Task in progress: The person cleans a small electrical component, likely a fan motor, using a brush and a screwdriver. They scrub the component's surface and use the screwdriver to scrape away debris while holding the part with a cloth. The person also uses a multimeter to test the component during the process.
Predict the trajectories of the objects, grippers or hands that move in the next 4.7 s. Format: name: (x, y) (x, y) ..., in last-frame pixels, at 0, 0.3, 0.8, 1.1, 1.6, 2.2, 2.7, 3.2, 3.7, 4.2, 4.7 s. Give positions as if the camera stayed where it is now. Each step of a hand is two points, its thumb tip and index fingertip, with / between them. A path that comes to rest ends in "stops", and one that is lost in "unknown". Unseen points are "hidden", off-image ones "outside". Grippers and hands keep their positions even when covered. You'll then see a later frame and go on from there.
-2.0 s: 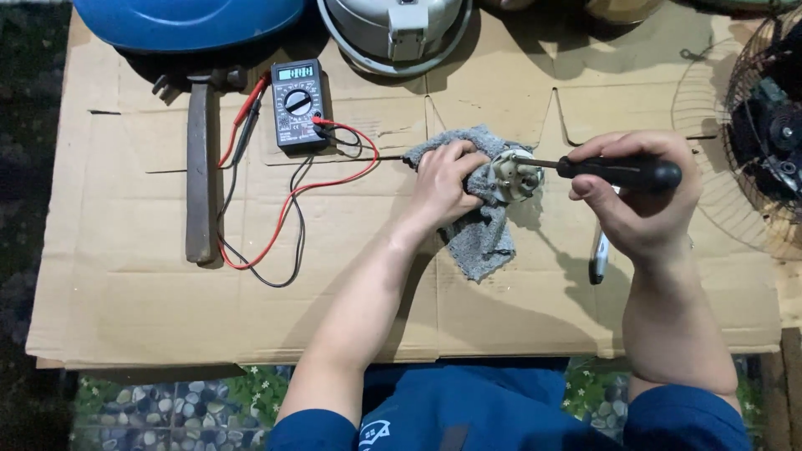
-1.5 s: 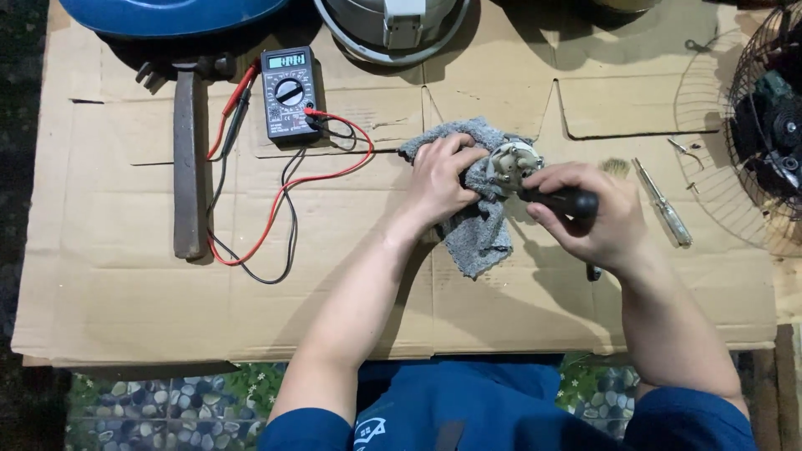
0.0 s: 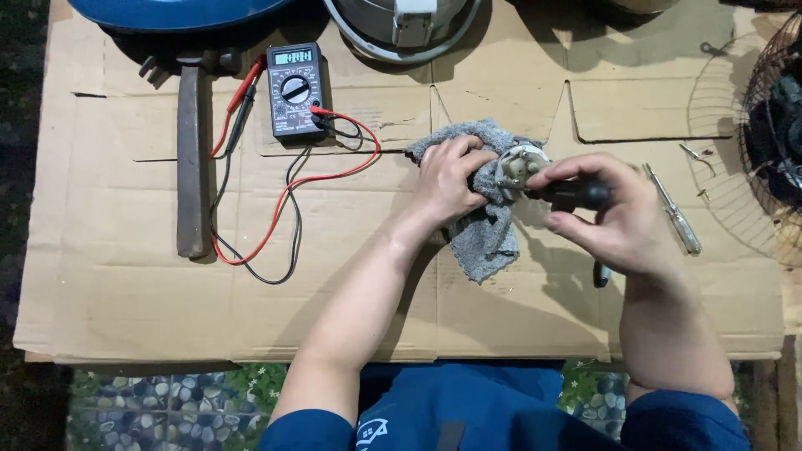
black-handled screwdriver: (558, 192) (557, 190) (550, 190) (546, 181) (560, 175) (554, 191) (553, 204) (528, 178) (533, 202) (644, 202) (626, 213)
small metal motor: (520, 170) (519, 169) (523, 168) (520, 167) (522, 168) (521, 168) (515, 167) (497, 182) (489, 174) (500, 177) (499, 179)
left hand: (484, 203)/(493, 154) (482, 201)/(492, 153) (482, 198)/(492, 152) (483, 198)/(493, 150) (482, 198)/(494, 152) (483, 200)/(493, 152) (476, 197)/(487, 157) (465, 197)/(479, 165) (466, 198)/(476, 163) (462, 202)/(470, 167) (461, 201)/(469, 167)
right hand: (542, 218)/(550, 176) (542, 201)/(590, 156) (549, 211)/(568, 175) (560, 191)/(546, 154) (568, 194)/(570, 146) (547, 207)/(583, 188) (519, 222)/(581, 207) (507, 186)/(539, 169) (503, 225)/(524, 196) (642, 209)/(654, 191) (621, 216)/(629, 201)

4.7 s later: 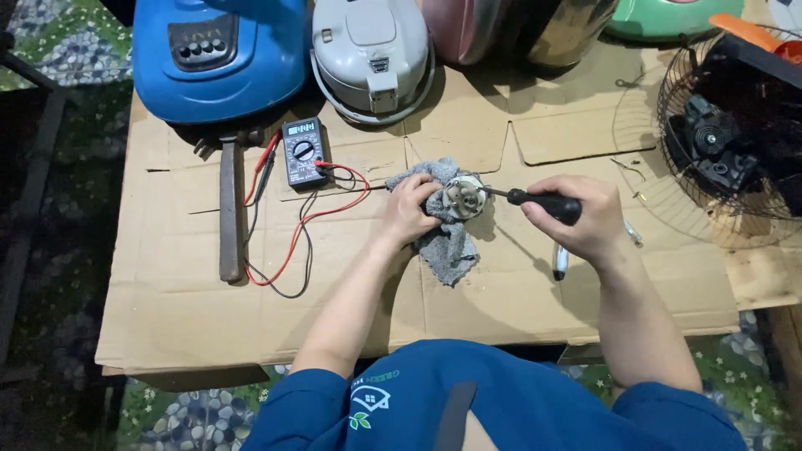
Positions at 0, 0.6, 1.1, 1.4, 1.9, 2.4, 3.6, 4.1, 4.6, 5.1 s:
black-handled screwdriver: (529, 200) (526, 187) (518, 191) (520, 190) (514, 189) (517, 185) (520, 175) (508, 163) (506, 155) (497, 152)
left hand: (437, 217)/(439, 190) (438, 221)/(440, 190) (439, 221)/(442, 191) (439, 220)/(442, 190) (441, 220)/(442, 190) (440, 220)/(443, 188) (442, 219)/(443, 190) (442, 221)/(443, 190) (447, 212)/(451, 179) (450, 210)/(451, 180)
right hand: (526, 203)/(529, 192) (520, 193)/(526, 184) (514, 193)/(519, 189) (515, 193)/(521, 188) (508, 196)/(510, 187) (516, 192)/(508, 183) (503, 167)/(510, 163) (540, 174)/(526, 192) (514, 143)/(512, 174) (494, 145)/(499, 172)

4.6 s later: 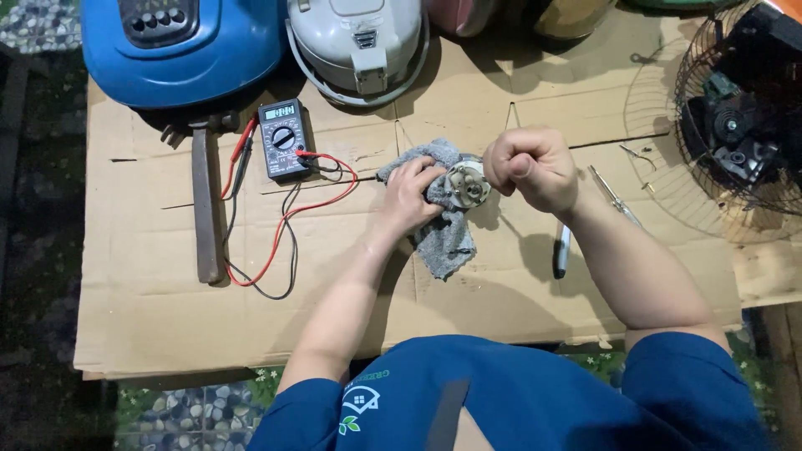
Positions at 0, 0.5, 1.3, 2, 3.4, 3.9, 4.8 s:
black-handled screwdriver: (504, 169) (494, 165) (503, 170) (516, 175) (531, 176) (488, 155) (491, 163)
right hand: (513, 159)/(510, 187) (489, 161)/(495, 185) (498, 157)/(486, 167) (505, 178)/(497, 175) (577, 139)/(576, 137) (499, 119)/(501, 111) (538, 128)/(535, 127)

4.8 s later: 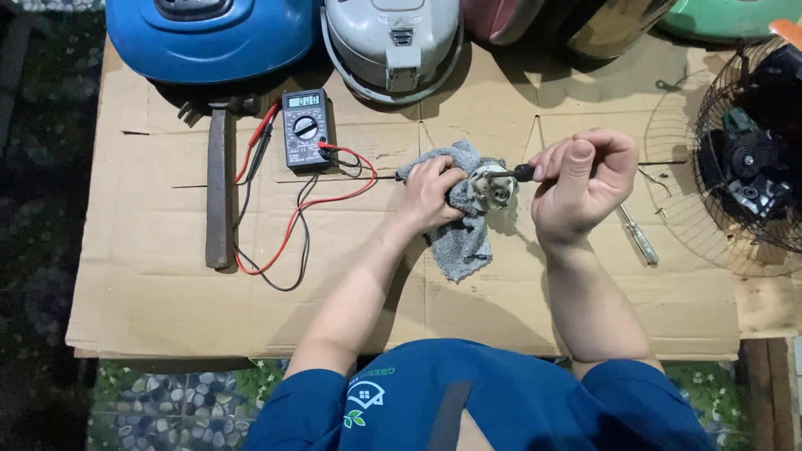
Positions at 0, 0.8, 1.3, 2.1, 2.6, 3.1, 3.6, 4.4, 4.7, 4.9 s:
black-handled screwdriver: (533, 172) (528, 165) (509, 176) (542, 169) (534, 184) (533, 178) (523, 169) (539, 166) (555, 184) (537, 178)
right hand: (588, 141)/(582, 141) (571, 130)/(564, 133) (511, 159)/(496, 148) (575, 132)/(579, 128) (527, 200)/(522, 208) (528, 176)/(521, 193) (522, 163)/(495, 167) (528, 158)/(521, 144) (563, 169)/(580, 156) (556, 151)/(558, 169)

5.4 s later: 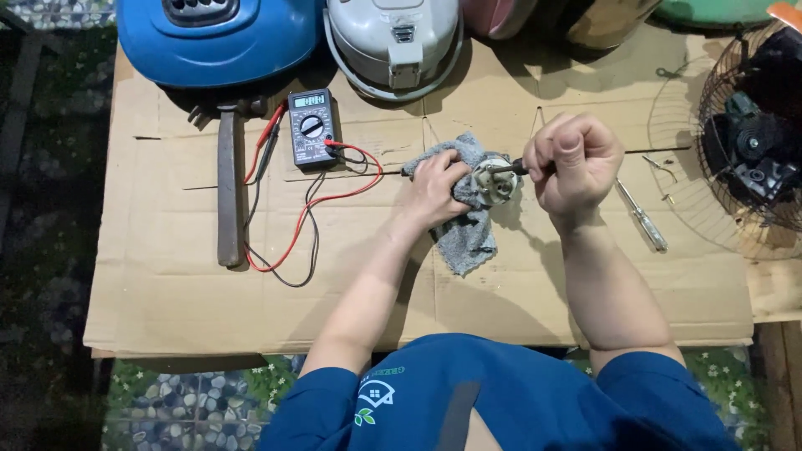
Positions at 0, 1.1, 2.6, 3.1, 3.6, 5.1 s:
black-handled screwdriver: (528, 165) (536, 150) (539, 169) (536, 165) (535, 155) (527, 158)
right hand: (572, 129)/(561, 156) (555, 116)/(544, 114) (565, 139)/(574, 127) (515, 148)/(512, 141) (592, 132)/(566, 131) (570, 126)/(567, 111)

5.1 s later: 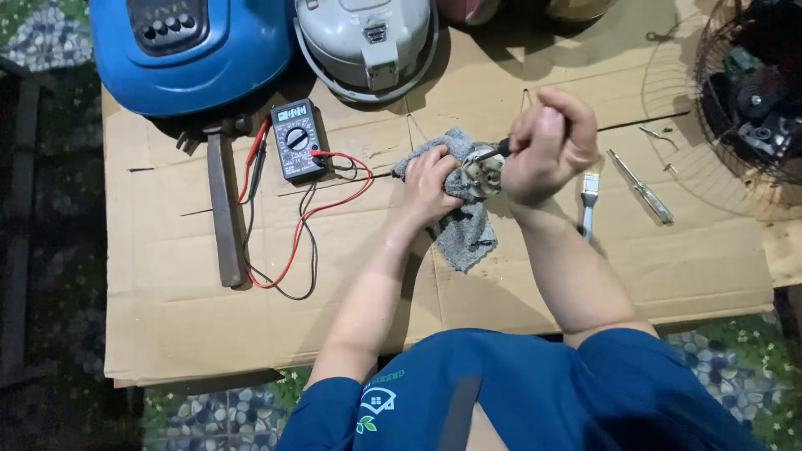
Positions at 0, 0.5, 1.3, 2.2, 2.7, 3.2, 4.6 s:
black-handled screwdriver: (509, 147) (575, 276) (552, 233) (629, 196) (637, 200) (575, 193) (556, 191)
right hand: (550, 110)/(544, 94) (531, 272)/(532, 281) (497, 267)/(516, 273) (611, 179)/(612, 185) (613, 183)/(615, 187) (563, 180)/(563, 191) (531, 186)/(537, 197)

